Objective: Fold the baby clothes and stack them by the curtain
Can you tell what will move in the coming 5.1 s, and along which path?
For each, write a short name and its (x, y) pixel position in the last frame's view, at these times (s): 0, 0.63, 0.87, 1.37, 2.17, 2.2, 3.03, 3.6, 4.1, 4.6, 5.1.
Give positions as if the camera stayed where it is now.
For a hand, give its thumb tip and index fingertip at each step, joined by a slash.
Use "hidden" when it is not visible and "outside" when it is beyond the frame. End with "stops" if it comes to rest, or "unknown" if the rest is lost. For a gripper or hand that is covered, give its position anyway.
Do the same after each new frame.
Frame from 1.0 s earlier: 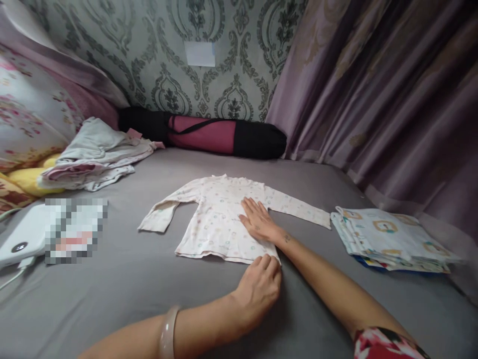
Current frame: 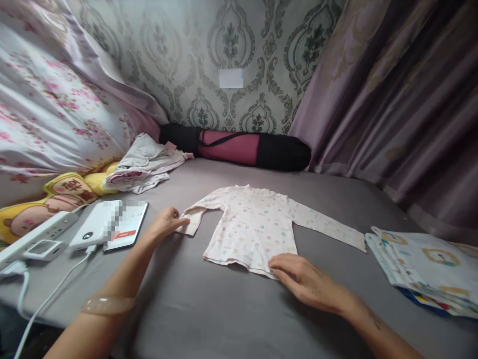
left hand: (188, 219)/(180, 218) (165, 205)/(172, 204) (171, 195)/(168, 195) (171, 188)/(170, 185) (184, 191)/(183, 192) (190, 194)/(189, 195) (213, 202)/(217, 204) (244, 230)/(245, 219) (238, 249)/(242, 222) unknown
right hand: (276, 273)/(267, 273) (262, 253)/(260, 262) (246, 218)/(241, 226) (222, 194)/(226, 188) (218, 211)/(214, 209) (214, 219)/(212, 218) (210, 251)/(202, 250) (245, 238)/(244, 222) (264, 245)/(260, 225) (285, 281)/(273, 278) (256, 249)/(253, 230)

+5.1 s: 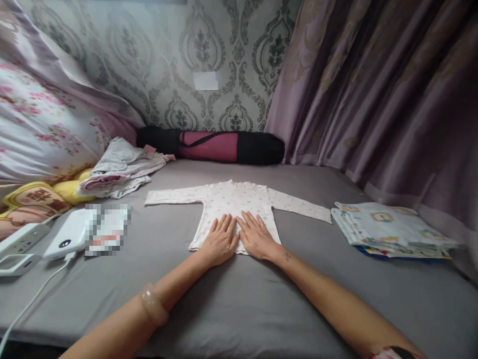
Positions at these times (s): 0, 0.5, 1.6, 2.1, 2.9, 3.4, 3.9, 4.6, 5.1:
right hand: (241, 234)/(237, 218) (245, 265)/(234, 247) (286, 251)/(272, 248) (285, 248)/(277, 253) (242, 200)/(245, 194) (244, 192)/(247, 185) unknown

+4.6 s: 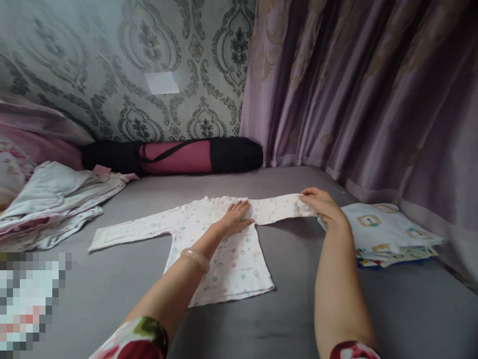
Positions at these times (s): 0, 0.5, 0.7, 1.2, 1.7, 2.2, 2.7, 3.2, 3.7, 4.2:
left hand: (253, 221)/(251, 205) (256, 225)/(251, 202) (256, 225)/(252, 202) (209, 196)/(215, 201) (206, 210)/(207, 201) (198, 207)/(197, 200) (193, 207)/(194, 200) (190, 210)/(194, 199) (177, 202)/(178, 198) (166, 199)/(169, 197)
right hand: (300, 198)/(301, 195) (285, 181)/(289, 178) (271, 181)/(275, 178) (234, 191)/(238, 184) (260, 185)/(253, 187) (237, 208)/(241, 198) (233, 212)/(241, 200) (231, 208)/(238, 197) (227, 207)/(237, 197) (224, 207)/(232, 196)

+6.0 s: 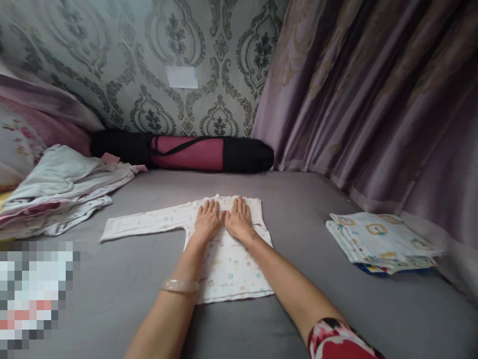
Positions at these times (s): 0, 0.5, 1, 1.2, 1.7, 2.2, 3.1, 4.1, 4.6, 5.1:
pale pink patterned baby shirt: (226, 243) (226, 243) (226, 243) (226, 243) (230, 244) (225, 246) (213, 246) (226, 245) stops
left hand: (223, 212)/(218, 203) (222, 212)/(216, 203) (220, 219)/(214, 206) (198, 216)/(192, 207) (120, 225)/(107, 223) (125, 209)/(121, 213) (182, 172)/(182, 179) (194, 213)/(201, 201) (197, 221)/(205, 207) unknown
right hand: (228, 212)/(237, 200) (246, 212)/(253, 201) (254, 222)/(253, 208) (257, 240)/(255, 222) (266, 256)/(271, 268) (202, 209)/(196, 209) (191, 226)/(191, 203) (234, 198)/(233, 196) (246, 208)/(242, 202) (246, 203)/(242, 197)

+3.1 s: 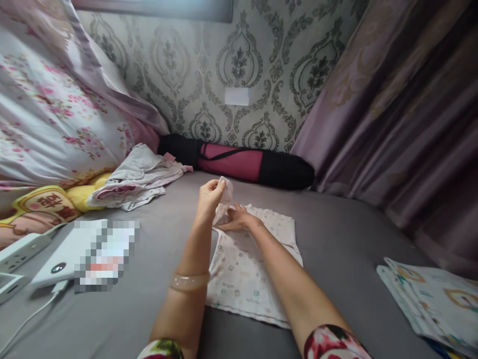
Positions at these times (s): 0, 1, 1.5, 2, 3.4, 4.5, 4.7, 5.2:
left hand: (230, 180)/(227, 186) (228, 219)/(234, 208) (228, 227)/(237, 215) unknown
right hand: (223, 230)/(225, 208) (268, 213)/(267, 211) (278, 226)/(274, 218) (279, 221)/(274, 213) (273, 228)/(275, 217) (268, 225)/(267, 212) stops

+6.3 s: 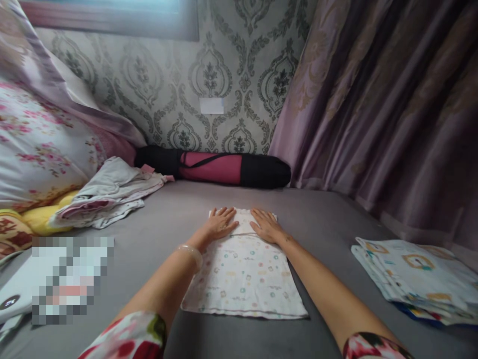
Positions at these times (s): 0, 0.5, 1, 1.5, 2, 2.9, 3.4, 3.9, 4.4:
pale pink patterned baby shirt: (243, 258) (243, 258) (243, 258) (243, 258) (243, 258) (244, 263) (244, 260) (243, 255) (244, 286)
left hand: (238, 223)/(237, 212) (238, 223)/(238, 212) (238, 223)/(237, 212) (241, 226)/(238, 215) (226, 241)/(227, 226) (186, 311)/(197, 315) (196, 289)/(197, 295) (191, 291)/(204, 281) (173, 335)/(198, 325)
right hand: (251, 223)/(250, 212) (252, 224)/(251, 212) (250, 224)/(250, 212) (247, 227)/(247, 215) (258, 253)/(254, 236) (304, 321)/(292, 322) (301, 311)/(287, 306) (306, 297)/(287, 286) (336, 339)/(304, 329)

